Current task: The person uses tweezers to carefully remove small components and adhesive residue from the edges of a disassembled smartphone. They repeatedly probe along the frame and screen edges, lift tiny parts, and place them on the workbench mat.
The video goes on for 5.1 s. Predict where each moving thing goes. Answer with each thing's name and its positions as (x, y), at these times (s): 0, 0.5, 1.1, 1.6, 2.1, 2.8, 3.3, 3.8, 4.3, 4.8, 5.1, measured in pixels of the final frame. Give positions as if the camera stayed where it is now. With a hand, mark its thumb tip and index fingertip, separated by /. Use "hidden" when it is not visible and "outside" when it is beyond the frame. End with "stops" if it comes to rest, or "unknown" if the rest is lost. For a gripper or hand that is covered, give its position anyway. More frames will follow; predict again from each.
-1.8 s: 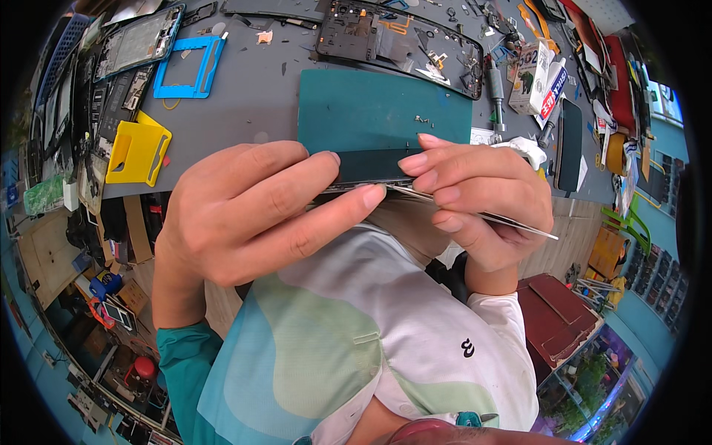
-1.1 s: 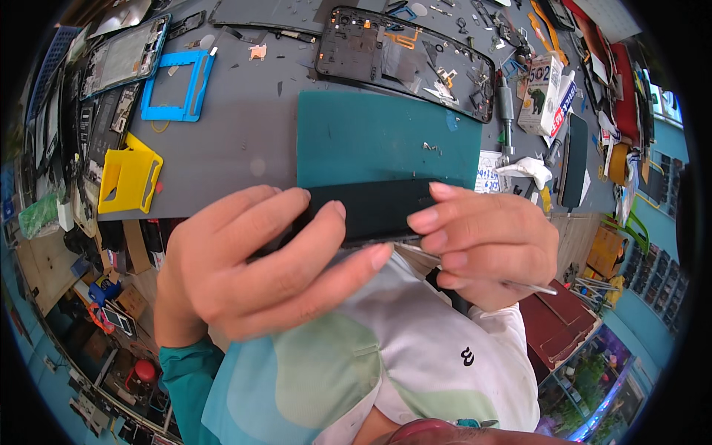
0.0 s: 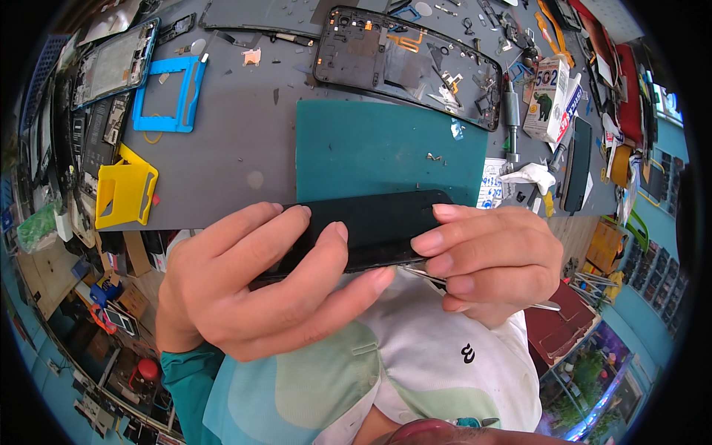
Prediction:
black smartphone with exposed battery: (358, 234) (363, 232) (361, 234) (367, 224) (378, 221) (363, 190) (328, 195) (339, 191) (344, 186) (352, 203) (355, 204)
metal tweezers: (476, 289) (566, 225) (528, 247) (581, 258) (578, 271) (500, 247) (499, 245) (406, 281) (376, 273) (395, 277) (499, 283)
left hand: (315, 264)/(378, 272) (310, 262)/(370, 266) (313, 255)/(372, 263) (316, 254)/(364, 254) (321, 236)/(367, 237) (276, 212)/(306, 204) (299, 241)/(274, 245) (310, 247)/(294, 196) (342, 271)/(287, 180) (342, 270)/(287, 197) (336, 252)/(288, 208)
right hand: (427, 292)/(449, 278) (494, 310)/(509, 264) (469, 299)/(481, 242) (546, 313)/(587, 234) (584, 338)/(613, 235) (479, 243)/(488, 221) (477, 241)/(484, 221) (378, 288)/(386, 284) (331, 278)/(365, 269) (348, 283)/(383, 264) (476, 293)/(486, 244)

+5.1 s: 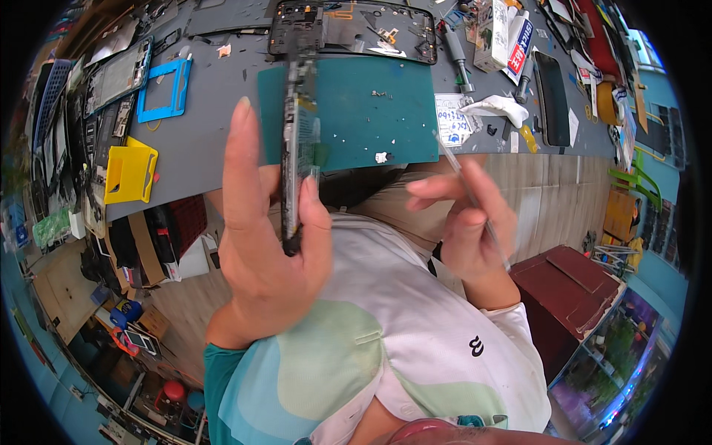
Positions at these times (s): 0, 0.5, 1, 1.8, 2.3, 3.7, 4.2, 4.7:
black smartphone with exposed battery: (299, 128) (288, 120) (314, 140) (314, 128) (315, 127) (316, 110) (314, 114) (318, 127)
metal tweezers: (474, 200) (460, 149) (440, 150) (439, 150) (439, 174) (392, 213) (395, 203) (399, 198)
left hand: (300, 188)/(234, 121) (247, 165)/(226, 113) (259, 168)/(266, 134) (269, 160)/(271, 135) (267, 155)/(272, 139) (255, 139)/(252, 130) (252, 141)/(250, 133) (262, 145)/(263, 142)
right hand: (453, 217)/(447, 160) (457, 152)/(439, 130) (423, 156)/(419, 136) (423, 154)/(416, 138) (416, 180)/(420, 153) (393, 212)/(384, 200) (388, 199)/(391, 187) (402, 200)/(395, 189)

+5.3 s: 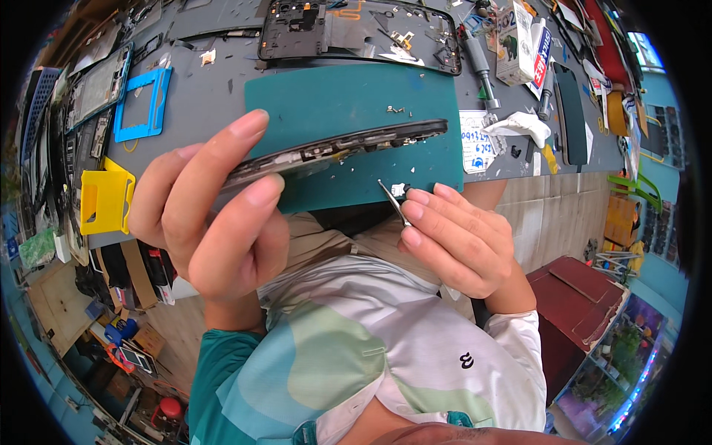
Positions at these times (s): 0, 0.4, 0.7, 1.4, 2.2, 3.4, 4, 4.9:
black smartphone with exposed battery: (328, 151) (326, 152) (325, 152) (317, 160) (303, 166) stops
metal tweezers: (414, 231) (415, 232) (415, 231) (433, 247) (406, 231) (391, 228) stops
left hand: (259, 180)/(261, 180) (266, 181)/(268, 180) (265, 180)/(270, 176) (262, 186)/(276, 183) (290, 176)/(310, 189) (302, 176)/(322, 176) stops
right hand: (421, 234)/(409, 221) (420, 233)/(409, 220) (416, 232)/(410, 218) (420, 254)/(424, 241) (395, 245)/(398, 234) (400, 240)/(385, 231) stops

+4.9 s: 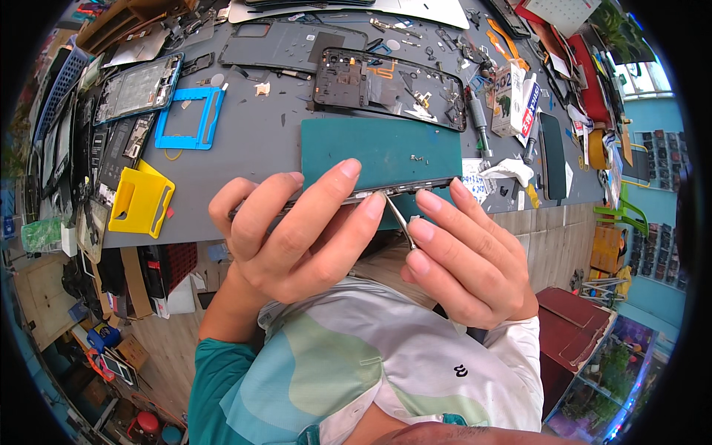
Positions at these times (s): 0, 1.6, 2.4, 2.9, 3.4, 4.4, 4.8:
metal tweezers: (414, 247) (422, 246) (476, 224) stops
right hand: (422, 257)/(415, 245) (419, 265)/(423, 246) (452, 229)/(446, 202) (451, 218)/(443, 201) stops

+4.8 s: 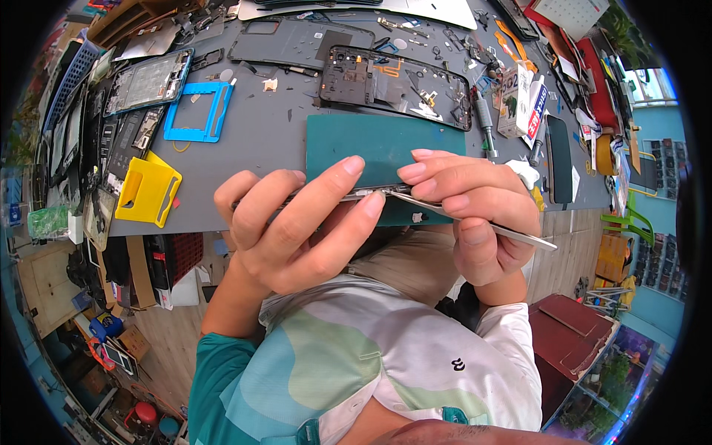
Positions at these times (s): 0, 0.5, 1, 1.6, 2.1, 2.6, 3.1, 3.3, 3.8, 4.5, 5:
metal tweezers: (472, 218) (471, 222) (470, 226) (461, 247) stops
left hand: (344, 200)/(369, 202) (344, 200)/(369, 202) (349, 211)/(370, 215) (368, 240)/(374, 234) (358, 243)/(374, 237) (356, 240)/(374, 236) stops

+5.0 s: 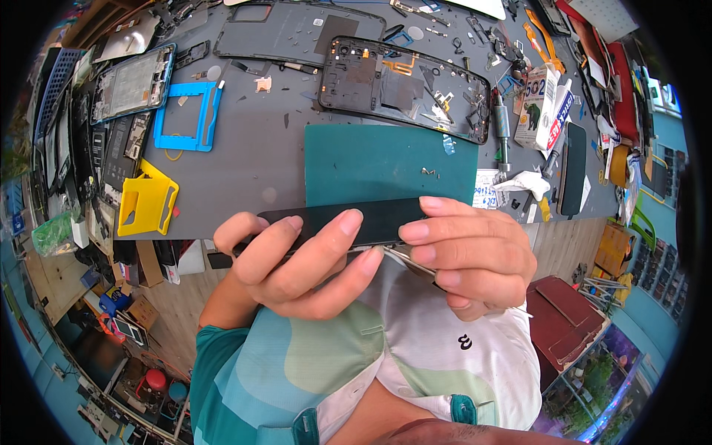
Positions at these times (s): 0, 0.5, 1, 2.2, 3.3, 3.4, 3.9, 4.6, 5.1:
metal tweezers: (456, 284) (456, 283) (456, 281) hidden (470, 274) (483, 272) (511, 250) (460, 244) (451, 254)
left hand: (356, 254)/(372, 256) (359, 251)/(369, 256) (359, 248)/(373, 255) (352, 240)/(373, 256) (350, 233)/(373, 250) (349, 229)/(374, 247) (348, 216)/(371, 234) (359, 221)/(347, 198) (382, 235)/(349, 216)

